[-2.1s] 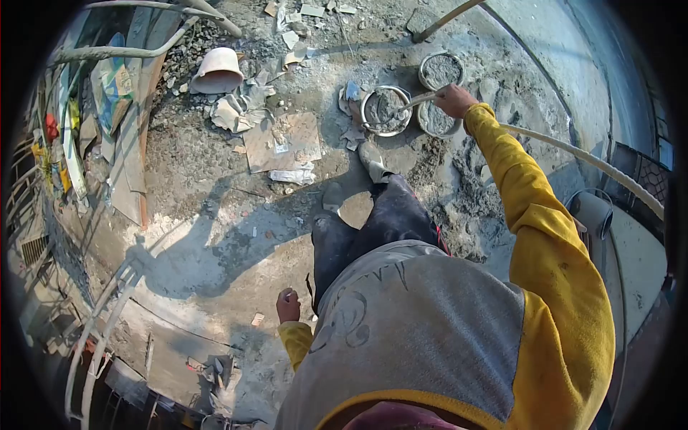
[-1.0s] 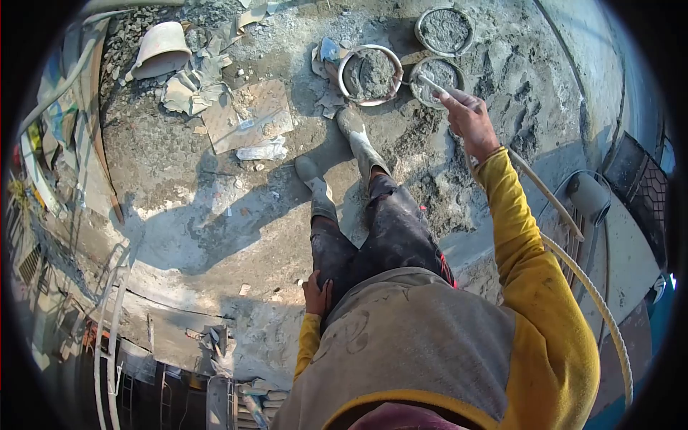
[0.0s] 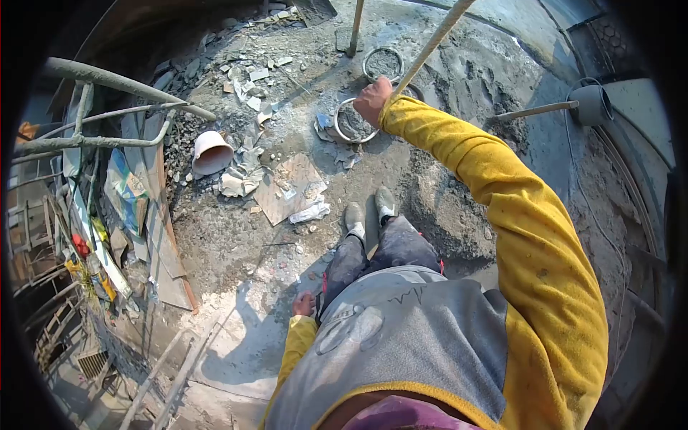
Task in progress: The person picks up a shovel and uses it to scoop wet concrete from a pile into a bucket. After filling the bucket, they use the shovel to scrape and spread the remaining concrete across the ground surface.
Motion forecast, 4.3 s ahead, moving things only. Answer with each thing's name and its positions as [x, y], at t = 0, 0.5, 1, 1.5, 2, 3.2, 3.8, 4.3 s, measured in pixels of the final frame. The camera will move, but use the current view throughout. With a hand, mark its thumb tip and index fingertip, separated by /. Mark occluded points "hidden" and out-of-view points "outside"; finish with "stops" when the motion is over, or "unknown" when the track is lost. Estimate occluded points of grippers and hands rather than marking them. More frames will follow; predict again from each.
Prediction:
hoist rope with hook: [419, 61] [373, 30] [373, 30] [373, 30] [373, 30] hidden hidden hidden
left hand: [309, 291]/[310, 289] [338, 274]/[338, 272] [340, 271]/[339, 267] [319, 251]/[319, 249] [329, 243]/[328, 246] [479, 305]/[474, 301] [540, 302]/[535, 298] [534, 296]/[527, 294]
right hand: [369, 110]/[370, 109] [443, 256]/[445, 249] [466, 266]/[465, 267] [449, 227]/[447, 227] [446, 285]/[445, 283] [450, 382]/[447, 379] [496, 377]/[494, 374] [552, 337]/[549, 335]

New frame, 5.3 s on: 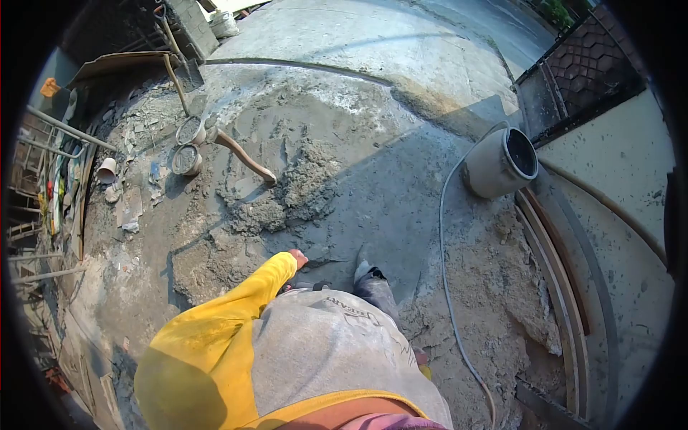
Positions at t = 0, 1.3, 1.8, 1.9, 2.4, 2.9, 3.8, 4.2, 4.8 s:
shovel with orange D-grip: [175, 46] [175, 46] [175, 46] [175, 46] [175, 46] [174, 42] [184, 35] [226, 29] [273, 22]
left hand: [306, 259]/[303, 260] [302, 109]/[300, 113] [281, 75]/[282, 79] [271, 74]/[273, 78] [195, 48]/[197, 51] [226, 53]/[230, 56] [235, 64]/[238, 68] [303, 59]/[308, 60] [335, 33]/[336, 38]
right hand: [413, 344]/[411, 343] [399, 63]/[398, 65] [296, 5]/[295, 9] [281, 8]/[282, 11] [227, 13]/[228, 15] [164, 9]/[166, 9] [172, 6]/[174, 7] outside outside

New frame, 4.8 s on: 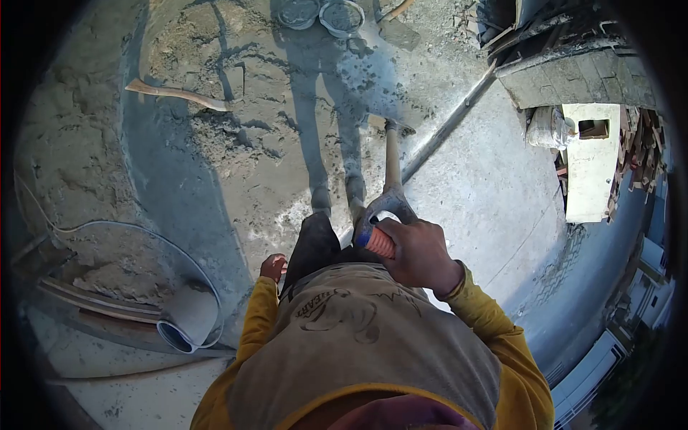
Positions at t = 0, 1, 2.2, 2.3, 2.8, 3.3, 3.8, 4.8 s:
shovel with orange D-grip: [393, 172] [350, 241] [382, 220] [378, 216] [354, 253] [347, 233] [350, 303] [392, 267]
left hand: [286, 256]/[285, 252] [290, 331]/[301, 324] [319, 336]/[330, 339] [319, 334]/[330, 336] [321, 349]/[332, 345] [305, 344]/[315, 339] [335, 401]/[343, 398] [399, 371]/[408, 362]
right hand: [387, 249]/[384, 229] [328, 354]/[326, 346] [322, 302]/[329, 301] [321, 299]/[327, 297] [324, 297]/[328, 296] [306, 304]/[306, 302] [333, 333]/[336, 333] [381, 288]/[383, 287]

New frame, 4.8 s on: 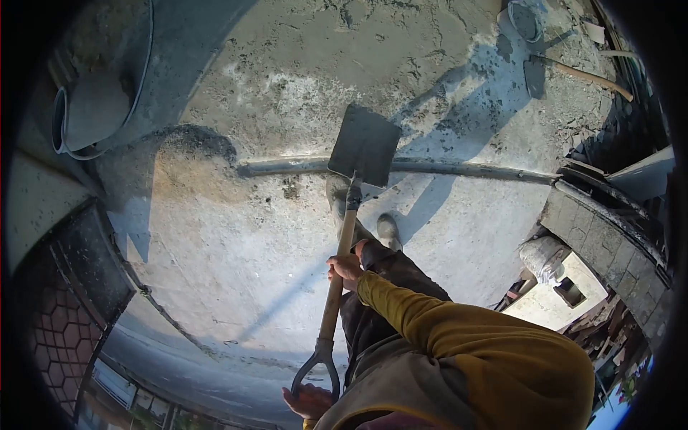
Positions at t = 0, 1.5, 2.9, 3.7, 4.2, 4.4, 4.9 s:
shovel with orange D-grip: [346, 239] [488, 240] [540, 250] [579, 147] [576, 150] [573, 153] [574, 143]
left hand: [280, 387]/[304, 386] [474, 395]/[499, 384] [532, 347]/[545, 341] [611, 255]/[620, 249] [609, 251]/[615, 245] [603, 263]/[606, 254] [602, 237]/[610, 233]
right hand: [329, 254]/[332, 255] [472, 269]/[474, 270] [522, 252]/[521, 260] [566, 164]/[565, 168] [571, 169]/[573, 173] [572, 169]/[573, 173] [569, 156]/[569, 159]

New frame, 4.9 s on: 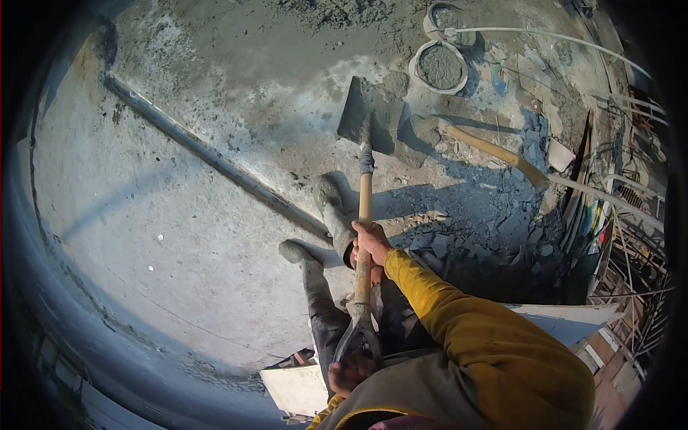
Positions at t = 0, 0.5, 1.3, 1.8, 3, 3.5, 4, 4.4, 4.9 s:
shovel with orange D-grip: [365, 204] [370, 167] outside outside outside hidden hidden hidden hidden
hoist rope with hook: [548, 34] [548, 34] [548, 34] [571, 42] [427, 68] [550, 45] [614, 62] hidden hidden
left hand: [331, 364]/[353, 370] [322, 329]/[352, 334] unknown
right hand: [353, 222]/[357, 229] [351, 177]/[357, 184] [444, 34]/[445, 39] [522, 30]/[519, 21] [413, 84]/[408, 93] [528, 60]/[523, 69] [553, 32]/[555, 35] [556, 16]/[554, 17] outside

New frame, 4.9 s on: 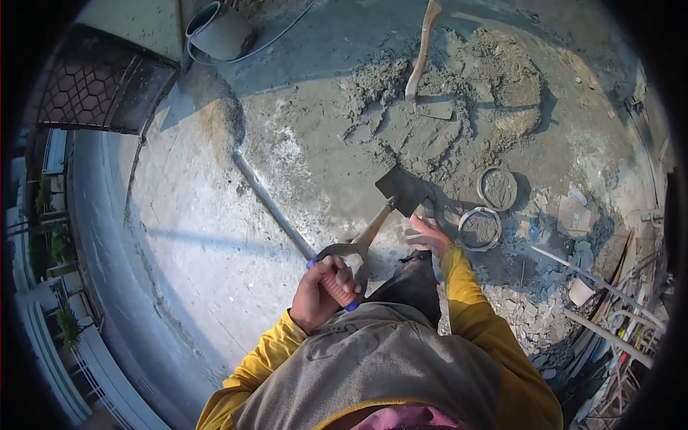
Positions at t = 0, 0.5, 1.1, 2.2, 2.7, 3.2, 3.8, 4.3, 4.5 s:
shovel with orange D-grip: [372, 231] [347, 243] [360, 195] [229, 170] [193, 166] [147, 189] [145, 184] [139, 162] [137, 151]
left hand: [331, 258]/[342, 269] [367, 337]/[362, 306] [242, 285]/[234, 272] [158, 235]/[161, 234] [137, 197]/[146, 191] [125, 196]/[137, 199] [123, 190]/[135, 194] [115, 164]/[123, 163] [115, 150]/[119, 151]
right hand: [417, 216]/[415, 220] [357, 211]/[359, 222] [354, 185]/[355, 197] [223, 160]/[229, 170] [191, 162]/[193, 167] [159, 184]/[163, 186] [155, 186]/[163, 184] [150, 165]/[160, 160] [148, 155]/[157, 149]

